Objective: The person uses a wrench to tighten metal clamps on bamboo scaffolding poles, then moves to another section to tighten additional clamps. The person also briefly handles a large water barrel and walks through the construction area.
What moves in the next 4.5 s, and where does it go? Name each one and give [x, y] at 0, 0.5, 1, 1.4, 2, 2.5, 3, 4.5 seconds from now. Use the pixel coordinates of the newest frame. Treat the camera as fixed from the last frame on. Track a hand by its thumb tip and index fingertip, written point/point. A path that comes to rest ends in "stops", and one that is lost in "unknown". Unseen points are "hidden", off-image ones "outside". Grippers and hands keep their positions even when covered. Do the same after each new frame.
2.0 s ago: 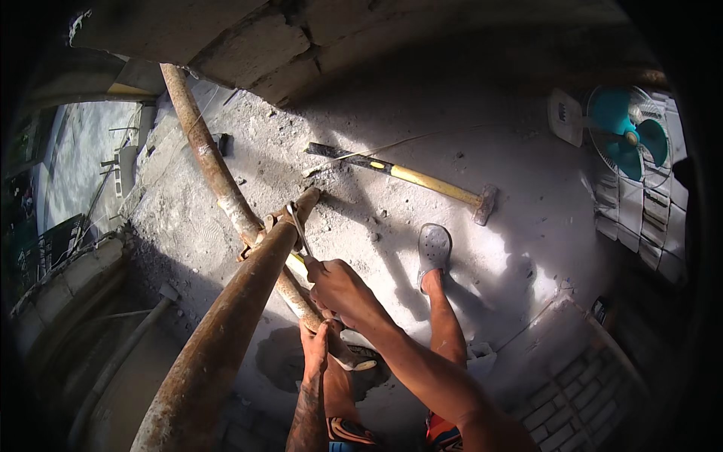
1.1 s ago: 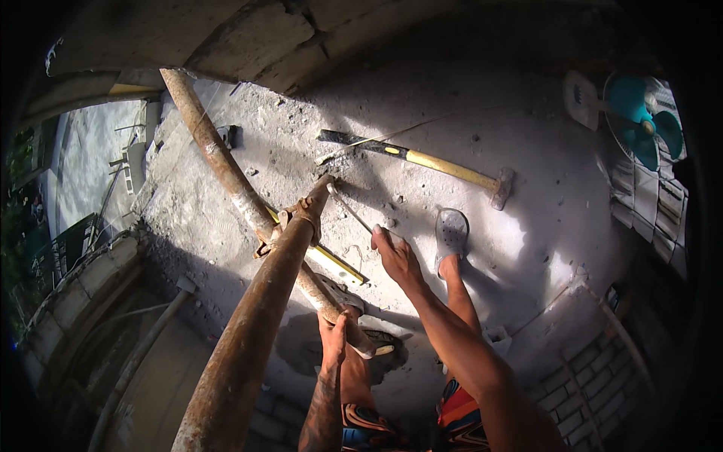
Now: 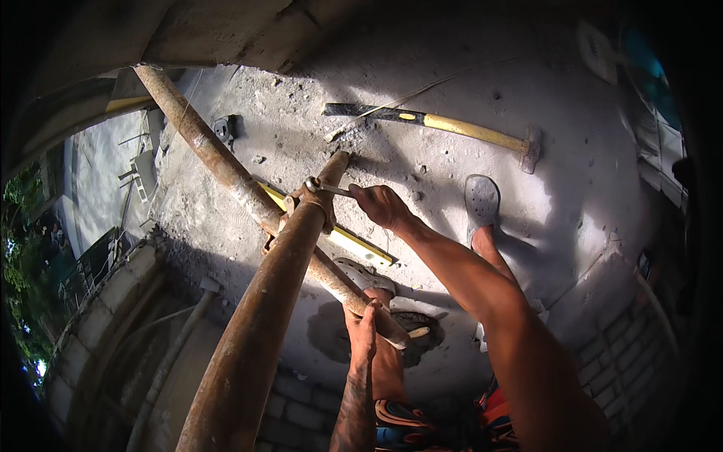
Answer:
silver metal wrench: [337, 191] [358, 201] [351, 194] [343, 189] [344, 201] [382, 190] [344, 184] [353, 205]
right hand: [351, 190]/[360, 201] [366, 230]/[374, 258] [370, 196]/[379, 212] [356, 183]/[369, 201] [359, 200]/[370, 228] [405, 211]/[404, 247] [360, 181]/[365, 189] [379, 215]/[382, 243]

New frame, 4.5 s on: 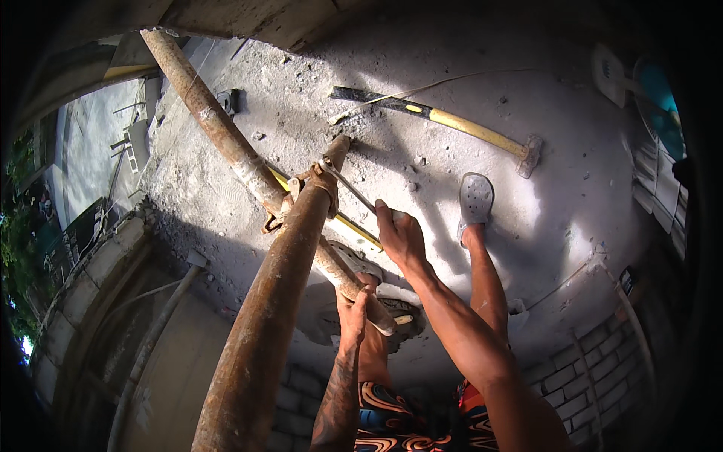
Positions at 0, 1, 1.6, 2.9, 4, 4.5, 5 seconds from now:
silver metal wrench: [354, 191] [341, 174] [341, 197] [343, 181] [340, 201] [362, 196] [348, 170]
right hand: [380, 203]/[379, 230] [360, 174]/[364, 178] [369, 225]/[370, 250] [358, 172]/[373, 204] [364, 228]/[368, 273] [386, 211]/[398, 240] [367, 166]/[370, 177]

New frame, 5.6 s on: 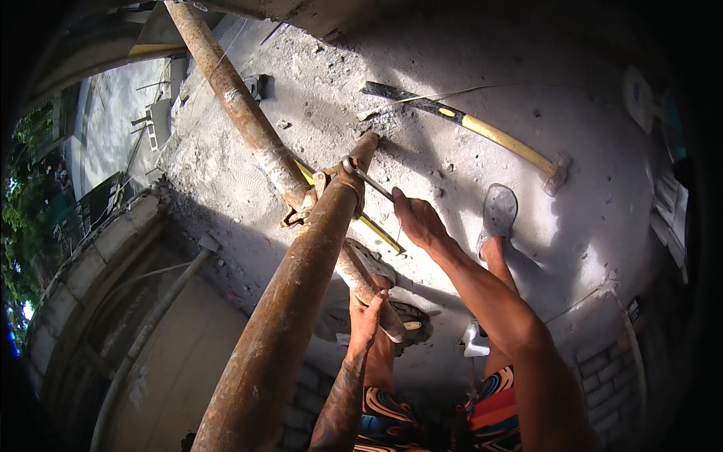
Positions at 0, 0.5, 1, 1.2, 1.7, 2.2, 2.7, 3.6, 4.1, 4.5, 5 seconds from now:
silver metal wrench: [374, 184] [367, 196] [416, 175] [391, 184] [371, 165] [368, 173] [368, 195] [380, 183] [372, 173] [371, 191] [415, 186]
right hand: [397, 202]/[398, 201] [381, 217]/[393, 252] [428, 200]/[422, 229] [415, 201]/[421, 229] [389, 168]/[386, 168] [386, 171]/[392, 185] [397, 217]/[398, 251] [405, 191]/[409, 215] [391, 172]/[397, 189] [396, 214]/[401, 218] [426, 217]/[435, 224]

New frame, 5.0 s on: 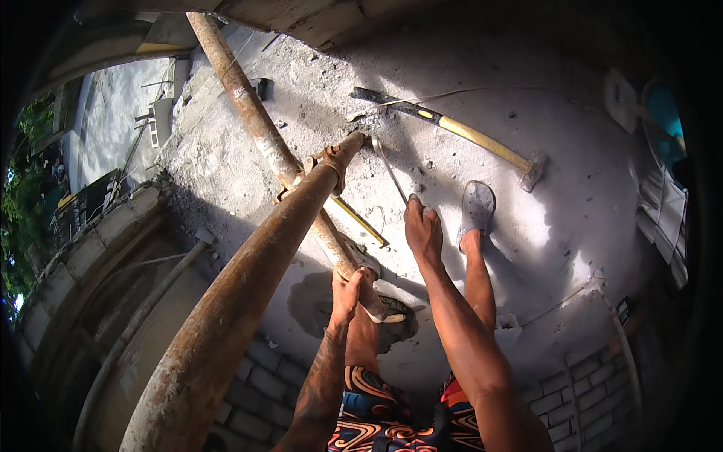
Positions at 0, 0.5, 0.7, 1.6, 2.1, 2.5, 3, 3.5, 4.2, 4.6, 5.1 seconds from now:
silver metal wrench: [392, 175] [357, 163] [355, 166] [362, 181] [376, 173] [370, 176] [362, 168] [355, 174] [362, 174] [359, 166] [355, 164]
right hand: [401, 201]/[411, 210] [372, 163]/[375, 165] [370, 163]/[376, 181] [384, 196]/[385, 222] [398, 179]/[403, 193] [384, 178]/[387, 204] [370, 180]/[380, 198] [371, 194]/[383, 231] [377, 178]/[390, 204] [371, 167]/[376, 172] [366, 173]/[371, 171]

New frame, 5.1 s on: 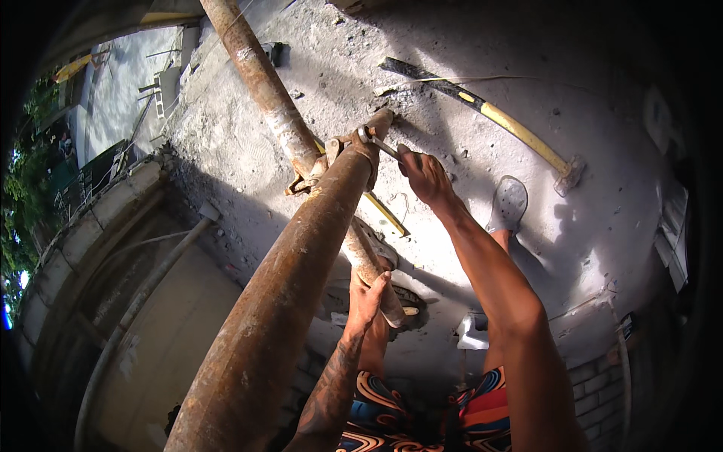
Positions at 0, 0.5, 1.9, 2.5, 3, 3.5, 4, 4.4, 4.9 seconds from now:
silver metal wrench: [384, 147] [377, 138] [378, 150] [374, 157] [373, 161] [388, 156] [387, 155] [379, 141] [381, 140]
right hand: [398, 160]/[402, 156] [385, 151]/[404, 178] [390, 177]/[392, 171] [381, 185]/[387, 224] [387, 189]/[388, 240] [404, 185]/[413, 227] [403, 170]/[415, 194] [388, 145]/[404, 160] [395, 143]/[403, 162]

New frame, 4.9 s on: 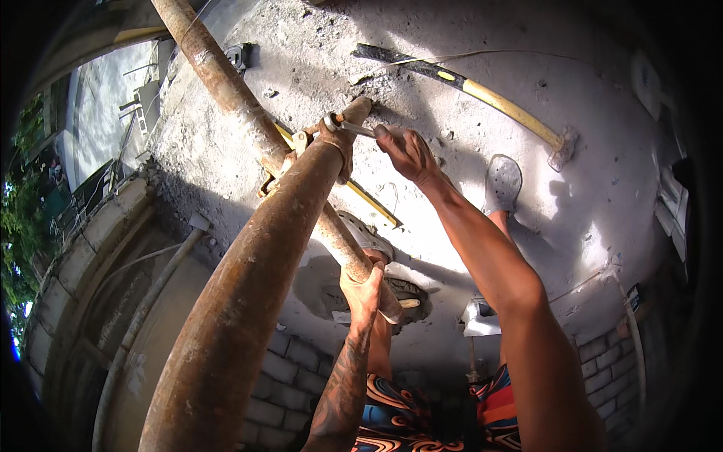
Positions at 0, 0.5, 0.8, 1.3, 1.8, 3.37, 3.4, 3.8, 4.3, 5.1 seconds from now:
silver metal wrench: [358, 129] [347, 133] [347, 145] [354, 150] [370, 149] [356, 136] [354, 136] [354, 142] [350, 152] [370, 157]
right hand: [372, 130]/[384, 150] [366, 153]/[384, 187] [366, 174]/[379, 217] [380, 171]/[387, 220] [393, 165]/[407, 195] [381, 146]/[391, 176] [382, 151]/[389, 177] [377, 167]/[385, 185] [377, 171]/[384, 223] [395, 164]/[399, 199]

